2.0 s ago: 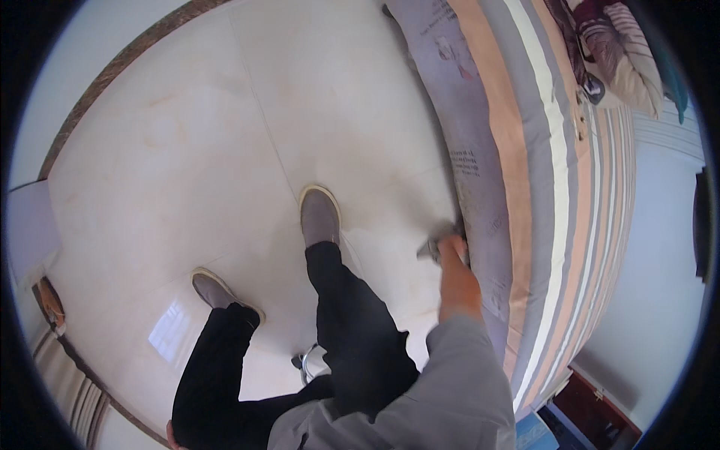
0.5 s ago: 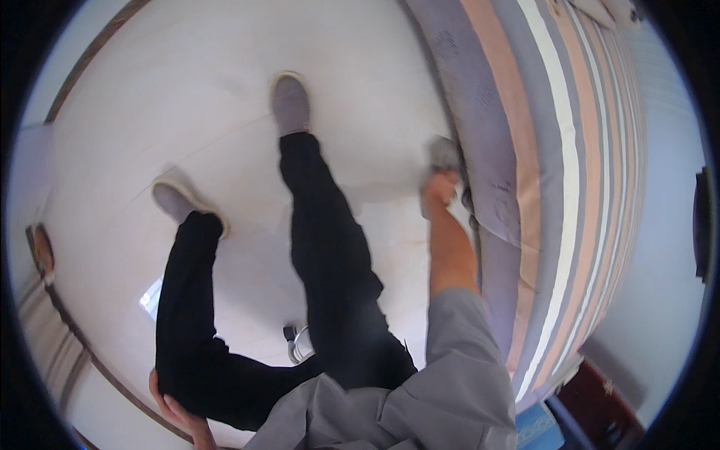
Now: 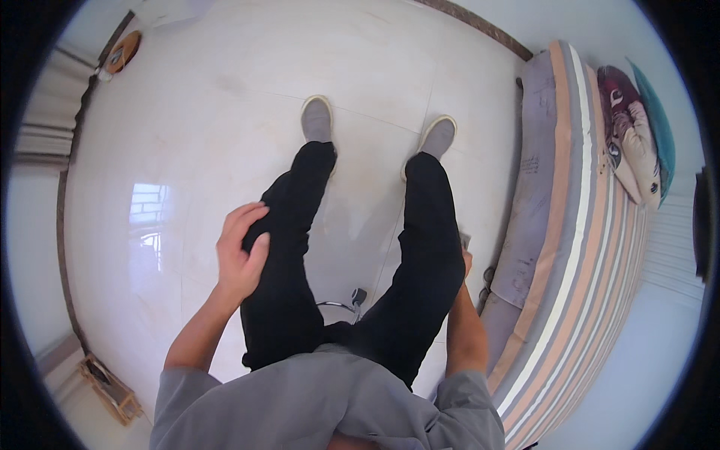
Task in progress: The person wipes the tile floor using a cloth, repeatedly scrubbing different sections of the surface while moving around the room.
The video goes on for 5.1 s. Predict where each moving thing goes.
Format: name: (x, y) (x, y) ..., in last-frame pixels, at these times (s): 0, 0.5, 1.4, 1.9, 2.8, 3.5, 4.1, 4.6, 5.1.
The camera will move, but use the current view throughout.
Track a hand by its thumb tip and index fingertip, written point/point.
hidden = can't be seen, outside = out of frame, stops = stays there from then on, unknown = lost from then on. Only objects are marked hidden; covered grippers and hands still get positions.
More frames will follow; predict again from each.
grey cleaning cloth: (465, 241) (411, 193) (286, 100) (264, 82) (249, 132) (285, 132) (361, 130) (447, 168) (403, 192)
left hand: (263, 237)/(264, 213) (215, 264)/(205, 244) (189, 268)/(191, 235) (172, 237)/(176, 211) (178, 249)/(184, 220) (189, 240)/(190, 217) (199, 233)/(202, 210) (221, 208)/(233, 171) (213, 229)/(224, 198)
right hand: (454, 256)/(455, 248) (441, 244)/(436, 237) (295, 92)/(290, 78) (258, 95)/(254, 82) (251, 149)/(241, 140) (289, 144)/(287, 135) (353, 145)/(357, 137) (441, 179)/(449, 174) (395, 206)/(402, 194)

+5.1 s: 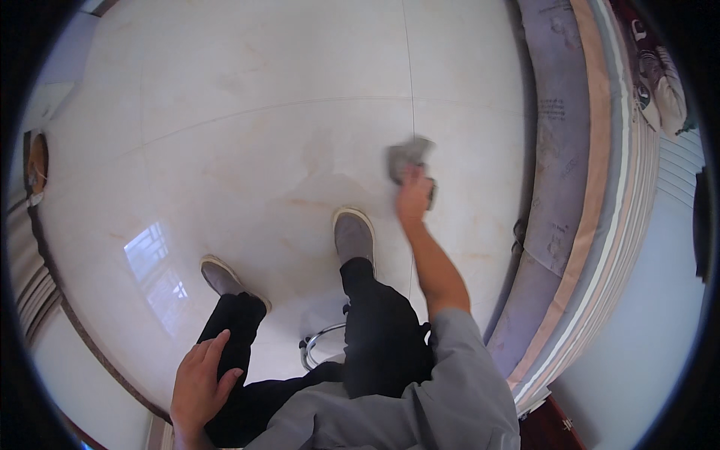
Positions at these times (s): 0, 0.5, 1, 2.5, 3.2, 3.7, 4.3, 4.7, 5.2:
grey cleaning cloth: (409, 163) (366, 172) (314, 112) (259, 189) (285, 173) (488, 188) (349, 181) (324, 153) (454, 140)
left hand: (238, 377)/(224, 336) (242, 389)/(226, 349) (259, 418)/(257, 395) (274, 428)/(250, 402) (299, 417)/(286, 388) (285, 407)/(267, 384) (237, 417)/(210, 404) (246, 395)/(231, 374) (222, 378)/(207, 359)
right hand: (406, 183)/(410, 166) (374, 195)/(372, 179) (328, 117)/(316, 100) (272, 213)/(267, 211) (292, 190)/(291, 186) (486, 168)/(482, 164) (360, 180)/(354, 168) (316, 174)/(307, 160) (454, 140)/(456, 126)

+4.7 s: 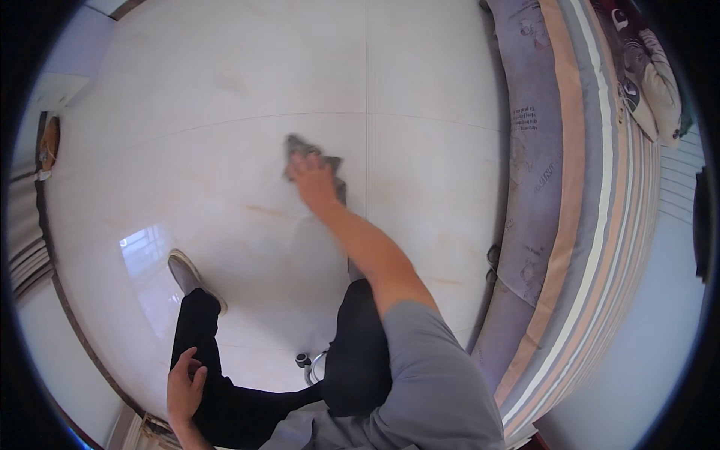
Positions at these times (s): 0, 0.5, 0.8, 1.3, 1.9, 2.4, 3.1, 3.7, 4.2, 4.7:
grey cleaning cloth: (309, 160) (435, 153) (394, 179) (476, 172) (486, 172) (489, 183) (491, 201) (492, 190) (530, 231) (428, 257)
left hand: (203, 373)/(193, 350) (186, 354)/(176, 335) (196, 341)/(181, 340) (192, 338)/(179, 337) (195, 336)/(179, 334) (192, 341)/(178, 336) (196, 339)/(185, 334) (197, 335)/(187, 329) (199, 342)/(188, 315) (202, 392)/(199, 380)
right hand: (300, 178)/(293, 165) (435, 154)/(438, 139) (388, 188)/(388, 172) (473, 189)/(483, 174) (482, 164)/(489, 164) (471, 212)/(478, 214) (478, 215)/(486, 206) (498, 198)/(506, 183) (583, 242)/(570, 208) (476, 231)/(443, 211)

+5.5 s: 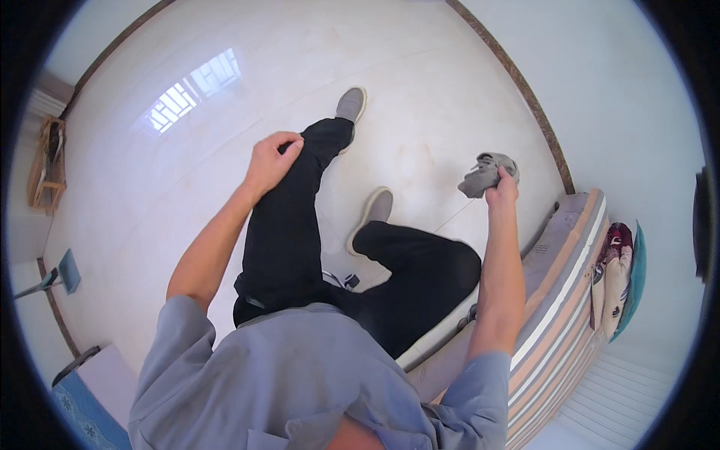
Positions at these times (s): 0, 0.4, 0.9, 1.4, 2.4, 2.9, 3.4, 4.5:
grey cleaning cloth: (488, 174) (432, 159) (378, 89) (365, 134) (390, 147) (387, 142) (370, 111) (375, 126)
left hand: (293, 143)/(294, 139) (248, 186)/(241, 156) (239, 187)/(235, 160) (227, 166)/(222, 151) (234, 158)/(230, 146) (236, 148)/(225, 146) (242, 151)/(231, 146) (242, 150)/(234, 143)
right hand: (496, 168)/(498, 165) (439, 154)/(444, 151) (381, 90)/(378, 77) (366, 149)/(360, 138) (380, 154)/(384, 150) (385, 149)/(387, 145) (361, 120)/(363, 114) (363, 132)/(366, 119)

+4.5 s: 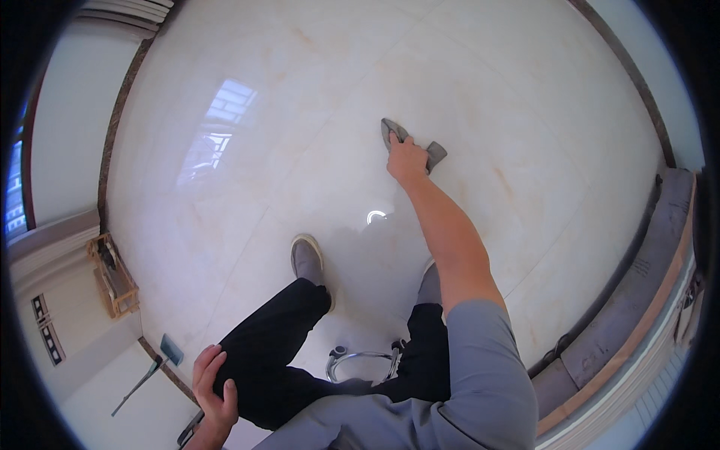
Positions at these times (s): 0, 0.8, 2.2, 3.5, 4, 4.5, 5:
grey cleaning cloth: (409, 144) (403, 167) (515, 249) (537, 301) (469, 215) (470, 196) (510, 271)
left hand: (230, 380)/(221, 357) (229, 384)/(221, 362) (220, 380)/(212, 354) (224, 394)/(213, 366) (213, 391)/(208, 368) (221, 395)/(212, 371) (219, 400)/(211, 375)
right hand: (395, 162)/(393, 137) (387, 177)/(387, 164) (508, 261)/(514, 250) (530, 282)/(543, 275) (454, 233)/(460, 221) (460, 211)/(474, 193) (499, 276)/(509, 270)

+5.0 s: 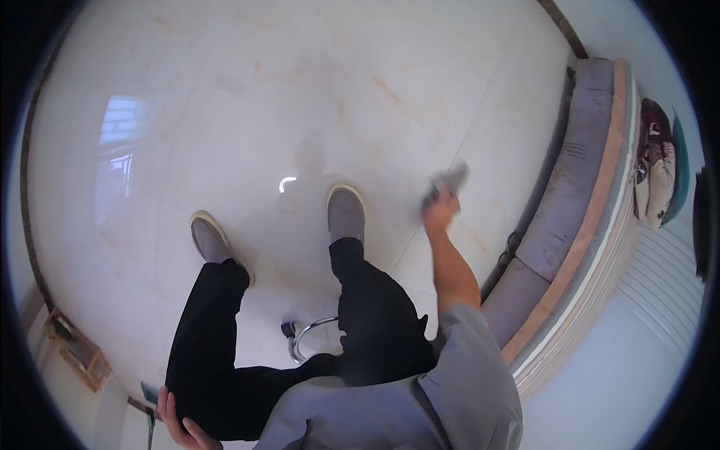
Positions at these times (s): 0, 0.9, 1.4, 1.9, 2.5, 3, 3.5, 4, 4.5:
grey cleaning cloth: (446, 187) (440, 214) (406, 179) (437, 242) (449, 249) (459, 254) (463, 217) (483, 210) (468, 297)
left hand: (183, 417)/(168, 393) (191, 412)/(177, 388) (253, 413)/(245, 386) outside (341, 449)/(329, 448) (272, 395)/(281, 392) (197, 389)/(201, 374) (140, 368)/(152, 357) (223, 411)/(204, 394)
right hand: (435, 195)/(444, 186) (430, 226)/(440, 214) (399, 202)/(407, 184) (451, 244)/(454, 237) (441, 294)/(451, 285) (445, 267)/(452, 260) (443, 231)/(457, 218) (462, 226)/(476, 216) (461, 299)/(472, 295)

